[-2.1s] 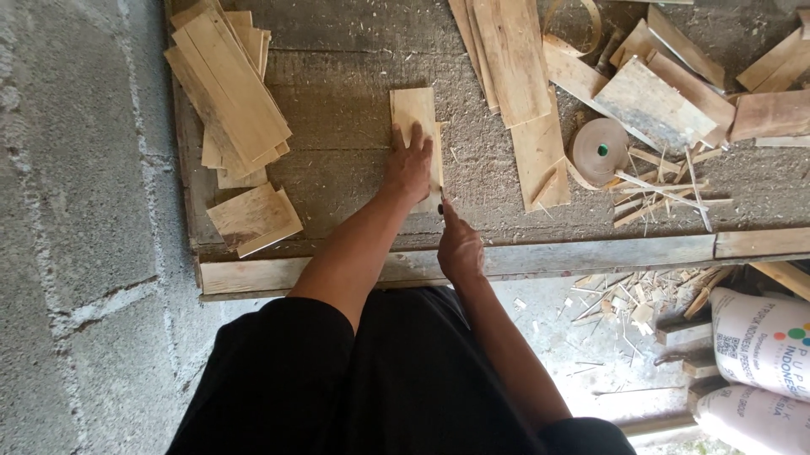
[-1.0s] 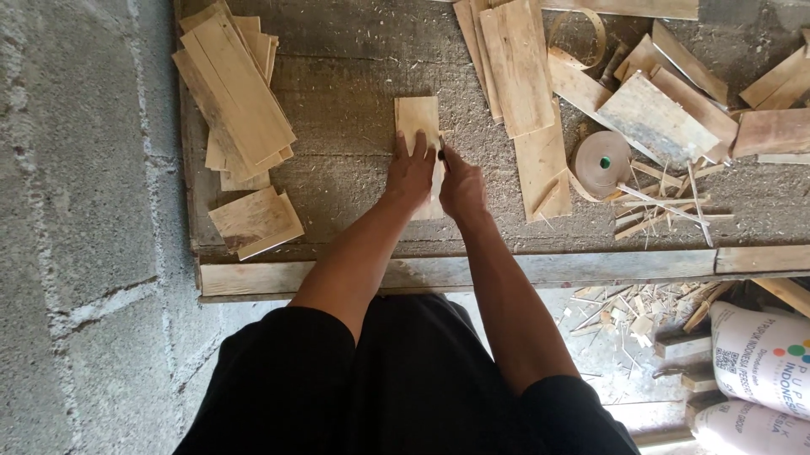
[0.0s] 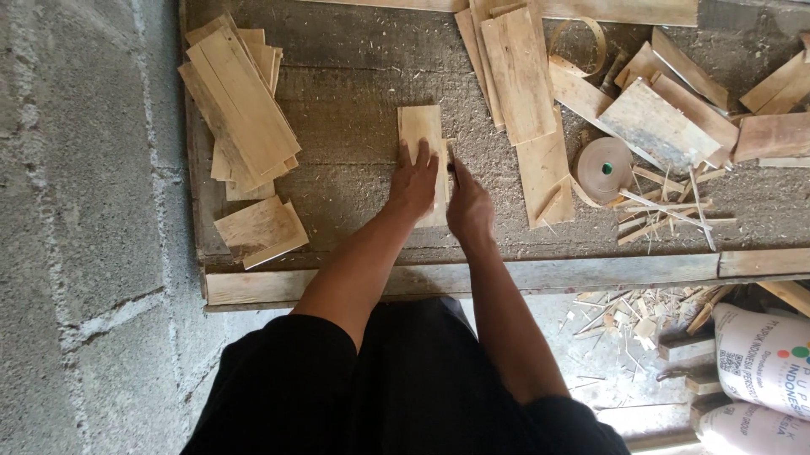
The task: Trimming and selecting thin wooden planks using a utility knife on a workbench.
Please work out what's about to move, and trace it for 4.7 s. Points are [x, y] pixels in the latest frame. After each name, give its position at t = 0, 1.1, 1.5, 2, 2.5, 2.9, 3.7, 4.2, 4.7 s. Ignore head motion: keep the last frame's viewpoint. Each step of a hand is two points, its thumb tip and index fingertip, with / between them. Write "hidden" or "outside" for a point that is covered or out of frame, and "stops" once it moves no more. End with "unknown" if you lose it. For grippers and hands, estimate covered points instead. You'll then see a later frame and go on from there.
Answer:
red utility knife: [451, 163] [455, 165] [447, 176] [452, 225] [451, 194] [449, 198] [451, 213] [458, 197] [451, 208]
narrow wood offcut strip: [447, 171] [488, 163] [481, 167] stops
right hand: [457, 178]/[453, 161] [460, 176]/[457, 158] [453, 190]/[448, 176] [458, 242]/[453, 220] [455, 210]/[453, 190] [453, 211]/[452, 193] [454, 231]/[452, 211] [463, 212]/[458, 193] [456, 225]/[452, 202]

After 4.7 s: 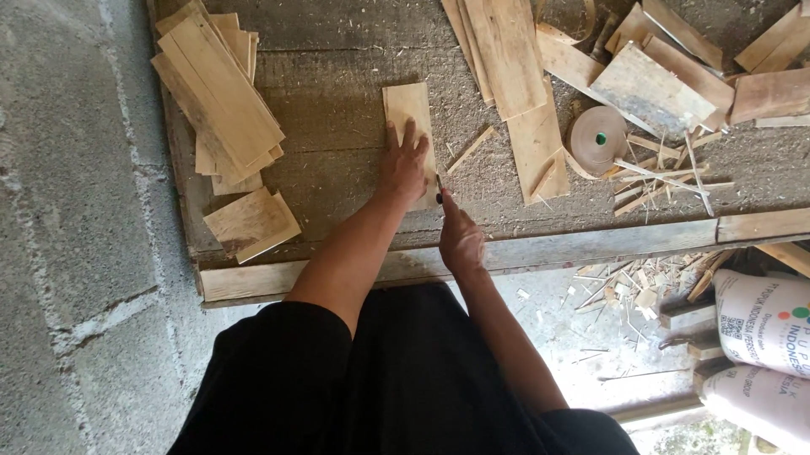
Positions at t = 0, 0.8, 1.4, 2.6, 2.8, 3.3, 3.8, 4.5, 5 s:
red utility knife: [440, 195] [486, 195] [487, 222] stops
pale smooth rectangular plank: [410, 142] [414, 154] [411, 182] [448, 199] [423, 206] [494, 188] [560, 170] [544, 200] [544, 200]
short pale wooden plank: hidden hidden hidden [279, 234] [259, 248] [255, 236] stops
narrow wood offcut strip: [471, 149] [499, 143] [497, 152] stops
left hand: [423, 183]/[427, 131] [426, 189]/[426, 135] [387, 187]/[385, 176] [296, 257]/[292, 256] [284, 263]/[281, 264] [331, 245]/[328, 246] [393, 246]/[377, 215] [388, 258]/[380, 220] [387, 258]/[379, 218]
right hand: [448, 212]/[443, 188] [482, 211]/[485, 185] [402, 217]/[441, 172] [447, 221]/[490, 182] [435, 226]/[474, 179] [470, 211]/[527, 177] [508, 186]/[566, 167] [504, 120]/[552, 71] [503, 121]/[558, 94]

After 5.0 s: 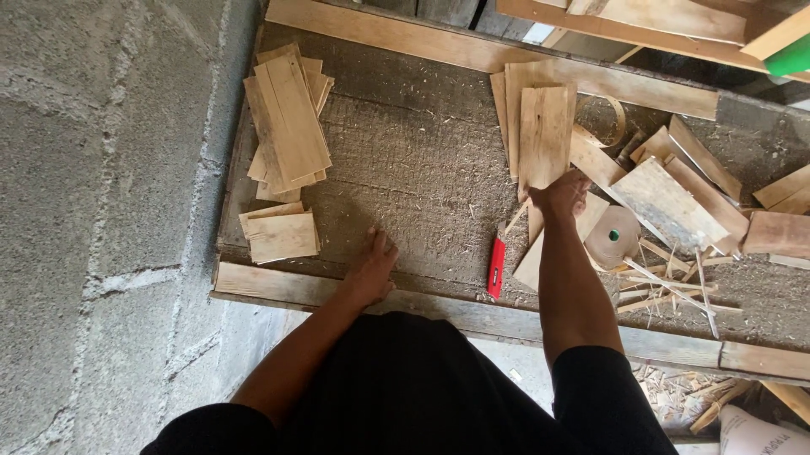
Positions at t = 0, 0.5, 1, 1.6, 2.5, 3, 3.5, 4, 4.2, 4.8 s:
pale smooth rectangular plank: [538, 253] [538, 253] [538, 253] [563, 235] [556, 242] [517, 229] [467, 233] [515, 240] [527, 243] [466, 217]
tan plank with dark knots: [544, 139] [566, 125] [448, 174] [431, 191] [431, 191] [433, 176] [430, 178] [457, 156] [445, 193] [421, 200]
left hand: [393, 285]/[394, 247] [394, 288]/[394, 247] [397, 273]/[387, 249] [409, 238]/[406, 231] [420, 236]/[413, 203] [421, 196]/[407, 177] [415, 195]/[404, 185] [420, 171]/[422, 173] [412, 170]/[423, 176] [405, 227]/[402, 209]
right hand: [525, 188]/[578, 175] [559, 174]/[559, 182] [452, 220]/[456, 231] [529, 273]/[581, 256] [537, 269]/[584, 266] [520, 267]/[519, 271] [483, 268]/[487, 259] [520, 275]/[520, 270] [525, 275]/[525, 270] [471, 254]/[481, 244]

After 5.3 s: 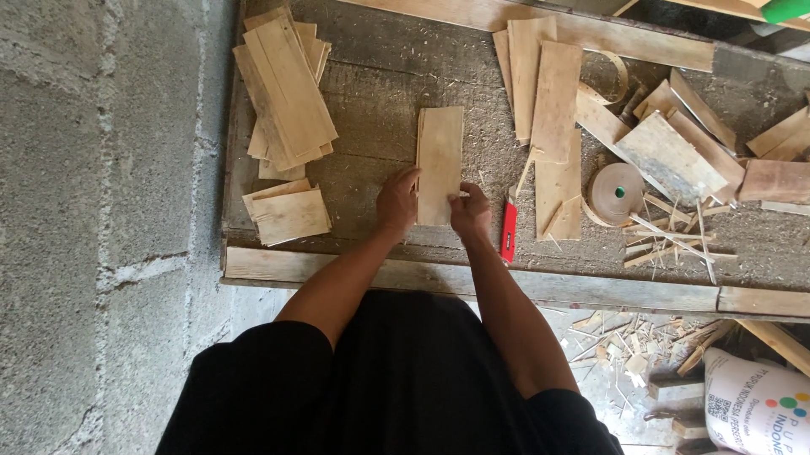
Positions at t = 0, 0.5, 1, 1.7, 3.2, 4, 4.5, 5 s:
left hand: [414, 191]/[417, 167] [411, 187]/[417, 166] [417, 190]/[417, 165] [408, 185]/[413, 157] [413, 187]/[411, 154] [413, 185]/[414, 155] stops

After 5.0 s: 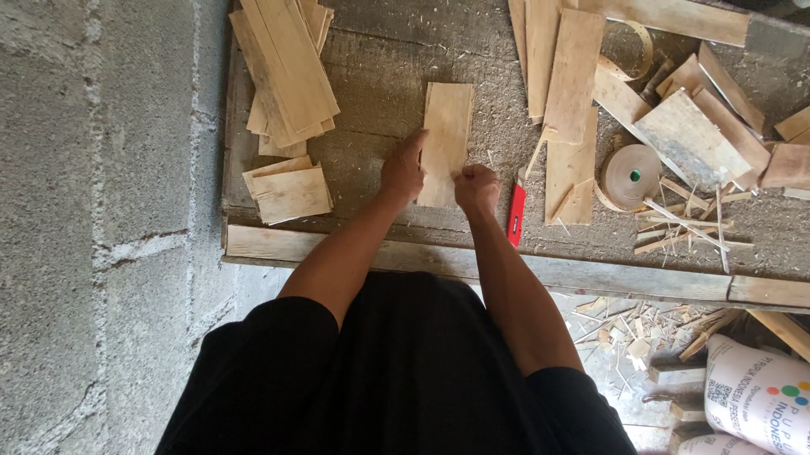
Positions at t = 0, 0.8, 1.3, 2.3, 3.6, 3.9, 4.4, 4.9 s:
red utility knife: [516, 212] [516, 212] [516, 212] [484, 135] [471, 109] [471, 120] [469, 137] [468, 157]
left hand: [421, 169]/[425, 129] [431, 158]/[429, 139] [432, 170]/[439, 148] [437, 164]/[454, 131] [438, 179]/[460, 125] [449, 167]/[456, 124] [441, 184]/[459, 128] [439, 184]/[461, 124]
right hand: [453, 173]/[460, 175] [458, 185]/[465, 175] [439, 212]/[455, 181] [499, 168]/[496, 124] [467, 152]/[477, 104] [481, 162]/[480, 122] [474, 169]/[474, 136] [474, 204]/[476, 160]

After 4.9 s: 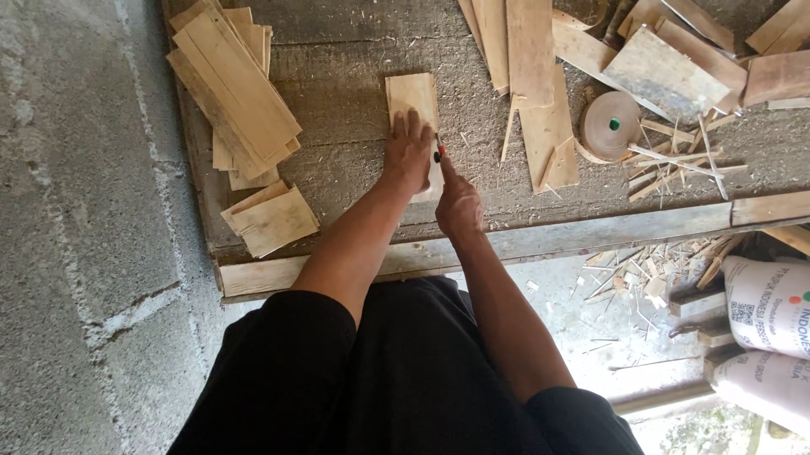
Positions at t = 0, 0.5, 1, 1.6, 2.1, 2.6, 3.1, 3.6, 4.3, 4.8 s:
red utility knife: [440, 152] [441, 168] [444, 189] [446, 201] [454, 200] [446, 189] [445, 198] [448, 213] [431, 81] [430, 82]
left hand: [417, 185]/[426, 120] [421, 163]/[425, 119] [432, 174]/[426, 113] [427, 172]/[427, 109] [422, 181]/[423, 113] [417, 176]/[425, 112] [421, 180]/[424, 112] stops
right hand: [456, 198]/[448, 153] [453, 211]/[450, 171] [454, 231]/[450, 191] [456, 242]/[451, 202] [472, 232]/[459, 195] [461, 224]/[453, 188] [461, 241]/[453, 199] [470, 251]/[454, 212] [449, 115]/[439, 80] [450, 117]/[435, 77]

